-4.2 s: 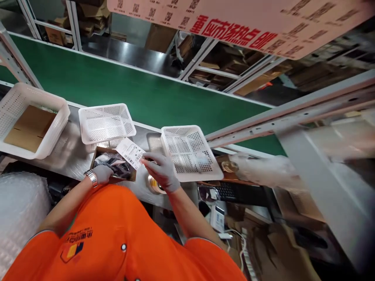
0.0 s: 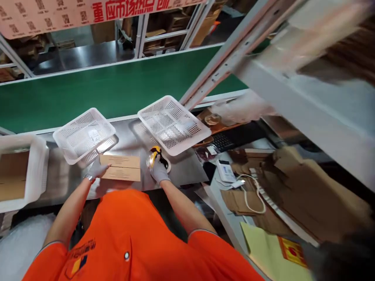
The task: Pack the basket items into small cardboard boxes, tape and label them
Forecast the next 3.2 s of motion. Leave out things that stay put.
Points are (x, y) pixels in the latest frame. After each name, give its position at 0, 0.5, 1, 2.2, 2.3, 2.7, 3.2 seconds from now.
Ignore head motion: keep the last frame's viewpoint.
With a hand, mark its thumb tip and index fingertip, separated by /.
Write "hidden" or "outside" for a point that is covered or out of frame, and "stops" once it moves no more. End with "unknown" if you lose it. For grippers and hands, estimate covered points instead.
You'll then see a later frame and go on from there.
small brown cardboard box: (120, 168) (118, 174) (119, 175) (115, 176) (115, 176) (123, 180) (125, 174)
yellow tape dispenser with tape roll: (159, 160) (128, 166) (126, 169) (124, 173) (125, 173) (124, 174) (170, 185)
left hand: (113, 165)/(106, 157) (106, 159)/(106, 162) (99, 157)/(99, 157) unknown
right hand: (150, 166)/(158, 157) (130, 162)/(128, 159) (131, 164)/(127, 161) (129, 181)/(125, 170) (129, 181)/(125, 170) (128, 181)/(124, 169) (172, 190)/(162, 181)

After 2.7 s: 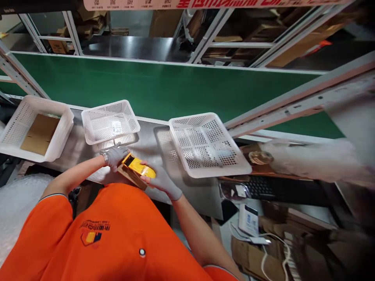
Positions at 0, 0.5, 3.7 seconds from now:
small brown cardboard box: (132, 173) (136, 170) (140, 156)
white shipping label: (117, 126) (117, 126) (128, 122)
yellow tape dispenser with tape roll: (139, 168) (180, 198) (167, 185)
left hand: (128, 166)/(130, 155) (117, 168)/(129, 154) (150, 134)/(150, 130)
right hand: (140, 176)/(138, 164) (181, 204)/(173, 191) (175, 180)/(165, 176)

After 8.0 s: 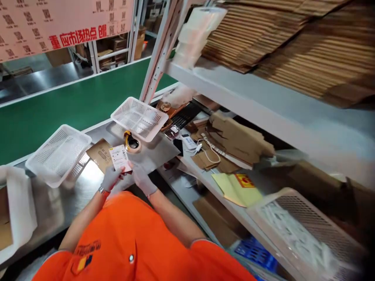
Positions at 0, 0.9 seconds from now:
white shipping label: (120, 158) (137, 164)
left hand: (124, 166)/(125, 168) (144, 172)/(141, 172)

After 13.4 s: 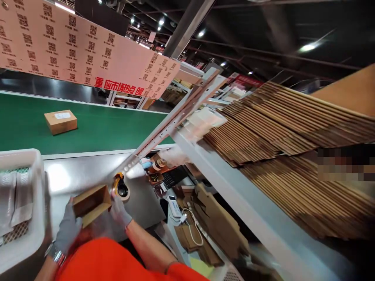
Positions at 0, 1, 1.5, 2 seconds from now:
right hand: (110, 189)/(102, 191) (95, 197)/(97, 191) (95, 193)/(97, 193) (102, 193)/(102, 188)

